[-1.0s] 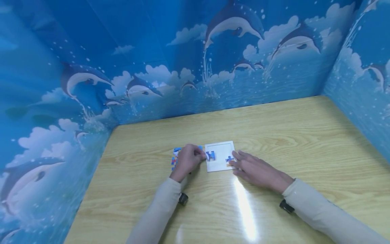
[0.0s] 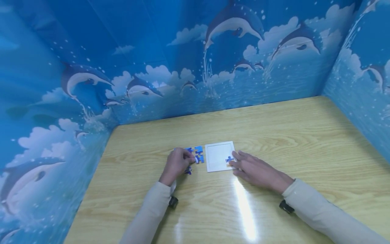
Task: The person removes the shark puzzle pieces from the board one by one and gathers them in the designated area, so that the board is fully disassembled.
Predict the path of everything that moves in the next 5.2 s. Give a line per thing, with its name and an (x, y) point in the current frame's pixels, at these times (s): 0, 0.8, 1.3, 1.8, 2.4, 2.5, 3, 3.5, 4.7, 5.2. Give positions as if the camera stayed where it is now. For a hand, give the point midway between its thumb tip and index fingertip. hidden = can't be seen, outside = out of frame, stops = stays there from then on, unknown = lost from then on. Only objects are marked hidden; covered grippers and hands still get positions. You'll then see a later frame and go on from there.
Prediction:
orange and blue puzzle piece: (230, 161) (230, 161) (230, 161) (230, 161) (230, 161) (230, 161) (230, 163) (228, 162) (204, 163) (199, 170)
left hand: (194, 160) (195, 160) (201, 159) (216, 160) (225, 162) (226, 162) (226, 163) (224, 162) (199, 161) (194, 167)

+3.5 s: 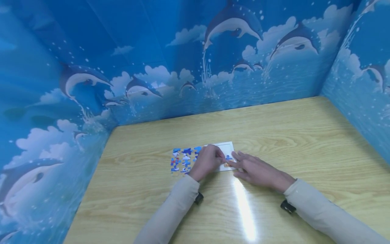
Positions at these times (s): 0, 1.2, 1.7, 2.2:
orange and blue puzzle piece: (228, 162) (204, 163) (199, 170) (199, 171)
left hand: (224, 161) (199, 161) (194, 167) unknown

